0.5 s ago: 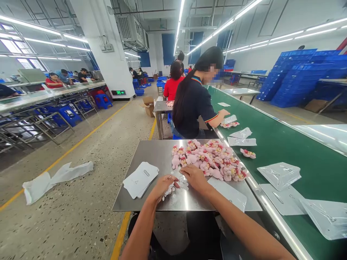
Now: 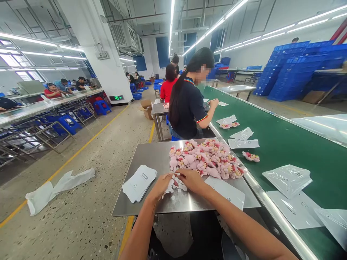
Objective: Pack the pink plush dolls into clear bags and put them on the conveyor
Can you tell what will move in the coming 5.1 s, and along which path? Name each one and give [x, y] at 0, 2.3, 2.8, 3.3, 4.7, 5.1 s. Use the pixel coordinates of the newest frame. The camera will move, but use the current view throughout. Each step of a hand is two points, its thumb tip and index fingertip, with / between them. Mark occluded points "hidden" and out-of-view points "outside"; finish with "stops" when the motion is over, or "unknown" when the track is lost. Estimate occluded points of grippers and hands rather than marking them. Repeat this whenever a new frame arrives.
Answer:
bunch of white discs: [171, 185] [158, 156] stops
clear and white bag: hidden hidden [311, 227] [293, 237] outside outside
pink plush doll: [251, 157] [251, 157] [251, 157] [251, 157] outside outside
left hand: [173, 171]/[177, 185] [158, 144]/[162, 150] [157, 150]/[159, 147] [157, 149]/[159, 148] outside outside

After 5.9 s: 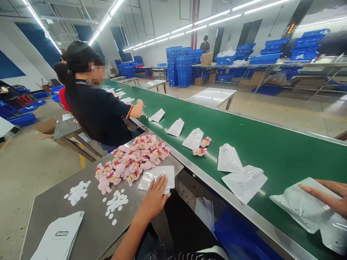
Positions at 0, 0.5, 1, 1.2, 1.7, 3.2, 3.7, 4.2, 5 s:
clear and white bag: [273, 209] outside outside outside outside hidden hidden hidden hidden
clear and white bag: [159, 178] [179, 197] [193, 188] [201, 186] [191, 185] hidden hidden hidden hidden
pink plush doll: [200, 152] [200, 152] [215, 162] [220, 165] hidden hidden hidden hidden hidden
clear and white bag: hidden [160, 179] [160, 179] [160, 179] [160, 179] [216, 197] [206, 197] [190, 150] hidden
pink plush doll: [205, 142] [205, 142] [205, 142] [205, 142] [205, 142] [280, 165] hidden hidden hidden
clear and white bag: hidden hidden hidden hidden hidden hidden hidden [33, 259] outside
left hand: [167, 193]/[168, 178] [182, 218]/[180, 188] [200, 187]/[197, 191] [207, 192]/[203, 191] [195, 183]/[194, 181] [227, 204]/[224, 201] [217, 208]/[213, 195] [112, 217]/[102, 200] outside/[65, 259]

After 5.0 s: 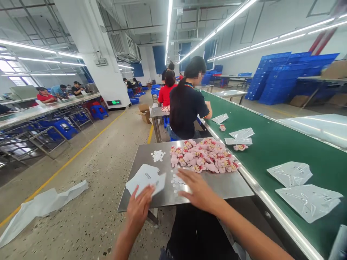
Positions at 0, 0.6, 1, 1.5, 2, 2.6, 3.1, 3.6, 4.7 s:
clear and white bag: [153, 186] [159, 234] [177, 224] [211, 214] [246, 202] [261, 216] hidden hidden hidden
pink plush doll: [240, 147] [240, 147] [240, 147] [240, 147] [270, 178] hidden hidden hidden hidden
clear and white bag: hidden [142, 180] [142, 180] [142, 180] [142, 180] [142, 180] [143, 178] [182, 201] [188, 211]
left hand: [150, 200]/[156, 189] [162, 221]/[167, 230] [183, 228]/[181, 225] [217, 226]/[216, 218] [252, 213]/[247, 210] [276, 236]/[268, 221] [164, 180]/[155, 169] [174, 206]/[181, 197] [187, 206]/[187, 207]
right hand: [182, 189]/[178, 175] [175, 203]/[173, 191] [186, 201]/[183, 203] [220, 207]/[218, 210] [275, 170]/[279, 178] [262, 224]/[260, 226] unknown

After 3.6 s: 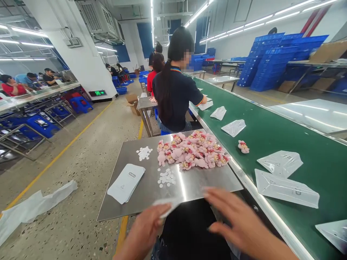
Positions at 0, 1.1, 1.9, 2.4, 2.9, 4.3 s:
clear and white bag: [167, 207] [175, 214] [230, 221] [257, 232] [262, 229] [311, 189]
left hand: [158, 215]/[166, 202] [174, 209]/[175, 208] [231, 229]/[225, 226] [257, 236]/[251, 230] [268, 236]/[257, 228] [138, 183]/[136, 174]

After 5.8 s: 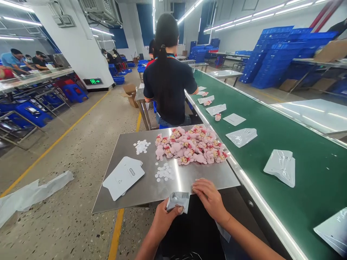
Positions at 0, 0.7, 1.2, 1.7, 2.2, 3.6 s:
clear and white bag: [178, 201] [217, 203] [225, 194] [241, 218] [330, 214] hidden
pink plush doll: hidden [228, 156] [240, 156] hidden hidden hidden
pink plush doll: hidden hidden hidden [223, 175] [221, 167] [222, 159]
clear and white bag: [124, 177] [124, 177] [124, 177] [124, 177] [124, 177] [232, 203]
left hand: [182, 207]/[181, 208] [217, 211]/[212, 210] [226, 204]/[219, 203] [245, 227]/[243, 219] [231, 198]/[232, 182] [259, 200]/[258, 201]
right hand: [198, 191]/[194, 190] [223, 170]/[218, 170] [244, 155]/[244, 159] [238, 236]/[238, 228] [328, 196]/[337, 202] [256, 184]/[249, 183]

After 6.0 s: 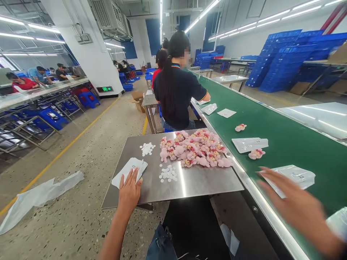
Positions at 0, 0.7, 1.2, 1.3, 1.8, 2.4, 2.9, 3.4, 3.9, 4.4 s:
clear and white bag: [130, 172] [160, 220] [166, 210] [168, 213] [200, 209] [268, 240] [297, 251] [305, 259] [320, 205] hidden
pink plush doll: [256, 154] [256, 154] [256, 154] [256, 154] [256, 154] [314, 200] outside hidden hidden hidden
clear and white bag: [227, 113] [227, 113] [227, 113] [227, 113] [227, 113] [227, 113] [227, 113] [227, 113] [227, 113] [275, 141]
left hand: [142, 182]/[142, 170] [158, 209]/[162, 206] [159, 206]/[160, 202] [161, 205]/[163, 201] [203, 218]/[200, 213] [246, 233]/[243, 225] [277, 248]/[266, 239] outside/[284, 248] [254, 202]/[248, 181] [238, 191]/[236, 181]

